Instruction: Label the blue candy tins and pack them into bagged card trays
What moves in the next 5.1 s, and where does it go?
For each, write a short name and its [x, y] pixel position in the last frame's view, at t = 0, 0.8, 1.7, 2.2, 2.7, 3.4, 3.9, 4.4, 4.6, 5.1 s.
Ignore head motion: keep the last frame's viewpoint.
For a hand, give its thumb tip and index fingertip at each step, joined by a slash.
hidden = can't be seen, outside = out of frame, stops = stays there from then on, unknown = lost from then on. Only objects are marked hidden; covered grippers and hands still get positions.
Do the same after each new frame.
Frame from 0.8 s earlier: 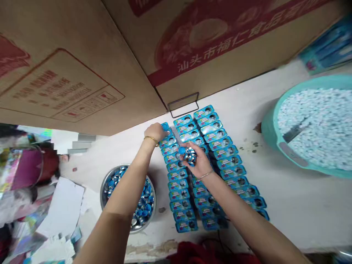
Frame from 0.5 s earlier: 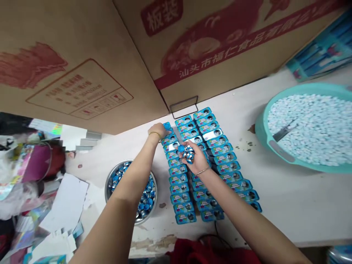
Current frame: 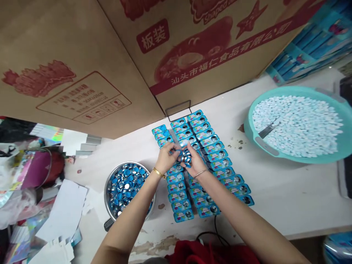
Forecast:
handful of blue metal caps: [185, 158] [187, 161] [189, 163] [189, 162] [188, 164] [195, 171] [196, 176] [198, 181] [197, 182] [194, 190]
left hand: [178, 151]/[178, 151] [183, 151]/[182, 146] [172, 145]/[168, 146] [171, 145]/[169, 147] [177, 146]/[174, 146] [177, 152]/[170, 153] [195, 172]/[194, 169] [178, 159]/[174, 160] [180, 157]/[173, 160] [181, 170]/[181, 170]
right hand: [188, 140]/[184, 149] [184, 143]/[182, 153] [186, 150]/[181, 154] [186, 151]/[183, 155] [185, 152]/[186, 156] [194, 159]/[190, 164] [193, 158]/[192, 165] [196, 167]/[191, 171] [195, 166]/[190, 173] [192, 177]/[188, 178]

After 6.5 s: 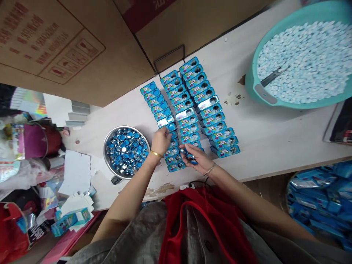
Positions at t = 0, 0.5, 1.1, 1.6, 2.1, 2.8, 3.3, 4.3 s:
handful of blue metal caps: [189, 155] [191, 159] [194, 171] [192, 177] [197, 183] [196, 187] [193, 182] [207, 186]
left hand: [170, 136]/[171, 136] [179, 139]/[176, 136] [175, 142]/[169, 143] [186, 166]/[185, 166] [176, 150]/[168, 149] [179, 157]/[175, 158] [190, 174]/[185, 176] [189, 182]/[189, 178]
right hand: [186, 145]/[181, 148] [189, 143]/[186, 153] [193, 153]/[187, 164] [189, 156]/[187, 170] [194, 171]/[189, 171] [194, 178]/[189, 176] [181, 185]/[191, 183] [203, 182]/[201, 180]

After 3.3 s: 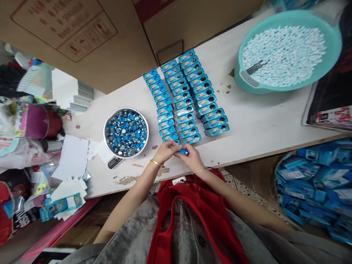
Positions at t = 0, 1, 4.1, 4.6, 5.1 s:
handful of blue metal caps: [184, 152] [198, 162] hidden hidden hidden
left hand: [182, 146]/[178, 149] [182, 159]/[182, 156] [185, 134]/[185, 134] [136, 180]/[137, 185] [123, 170]/[127, 169]
right hand: [174, 154]/[183, 154] [194, 156]/[193, 158] [185, 125]/[187, 123] [125, 144]/[122, 138] [118, 136]/[122, 136]

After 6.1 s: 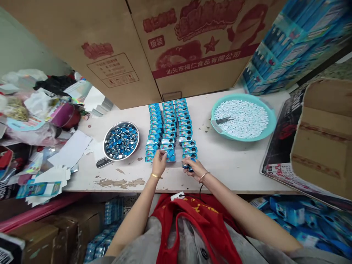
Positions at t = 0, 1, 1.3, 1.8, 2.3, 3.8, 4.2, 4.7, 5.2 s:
handful of blue metal caps: [188, 167] [180, 151] [185, 148] [184, 147] [184, 144] [183, 133] [180, 131] [183, 129] [180, 125]
left hand: [167, 154]/[167, 155] [178, 148]/[178, 148] [170, 140]/[171, 139] [173, 139]/[170, 139] [170, 134]/[173, 134] [174, 129]/[170, 129] [180, 129]/[180, 128] [173, 125]/[169, 125] [179, 125]/[178, 125]
right hand: [182, 160]/[185, 160] [173, 152]/[177, 154] [181, 140]/[179, 144] [180, 137]/[181, 144] [180, 135]/[180, 140] [181, 125]/[182, 129] [179, 121]/[181, 127] [182, 120]/[182, 125] [180, 115]/[181, 122]

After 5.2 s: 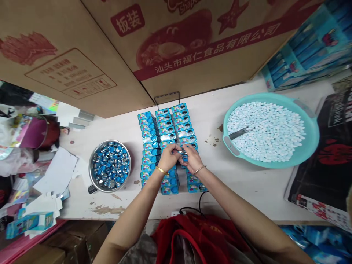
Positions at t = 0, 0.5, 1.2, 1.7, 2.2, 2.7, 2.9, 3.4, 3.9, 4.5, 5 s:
handful of blue metal caps: [184, 155] [186, 154] [184, 150] [185, 149] [182, 142] [180, 134] [180, 131] [178, 124] [178, 125] [174, 120] [176, 121]
left hand: [181, 151]/[181, 150] [173, 136]/[166, 136] [169, 130]/[168, 131] [177, 132]/[175, 133] [168, 122]/[169, 124] [167, 128]/[170, 125] [168, 126]/[172, 125] [164, 116]/[163, 118] [170, 120]/[170, 117] [171, 116]/[169, 118] [164, 112]/[157, 108]
right hand: [183, 143]/[184, 147] [180, 151]/[179, 148] [182, 139]/[181, 143] [184, 133]/[178, 138] [179, 129]/[176, 135] [173, 128]/[168, 125] [167, 124]/[169, 118] [179, 115]/[177, 121] [178, 118]/[176, 117] [173, 113]/[175, 115] [175, 111]/[175, 114]

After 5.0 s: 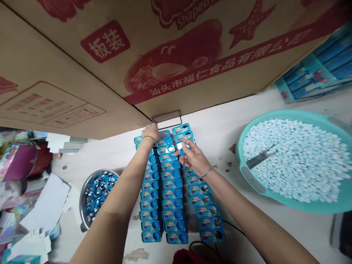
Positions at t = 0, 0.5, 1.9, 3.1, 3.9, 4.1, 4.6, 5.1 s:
handful of blue metal caps: hidden hidden hidden [109, 215] [162, 205] [205, 187] [211, 166] [209, 168]
left hand: [167, 134]/[158, 129] [186, 135]/[184, 137] [103, 238]/[105, 234] [99, 226]/[100, 216] [137, 188]/[137, 183] [176, 145]/[174, 146] [188, 134]/[181, 133] [195, 144]/[195, 144]
right hand: [181, 143]/[181, 141] [191, 129]/[192, 125] unknown

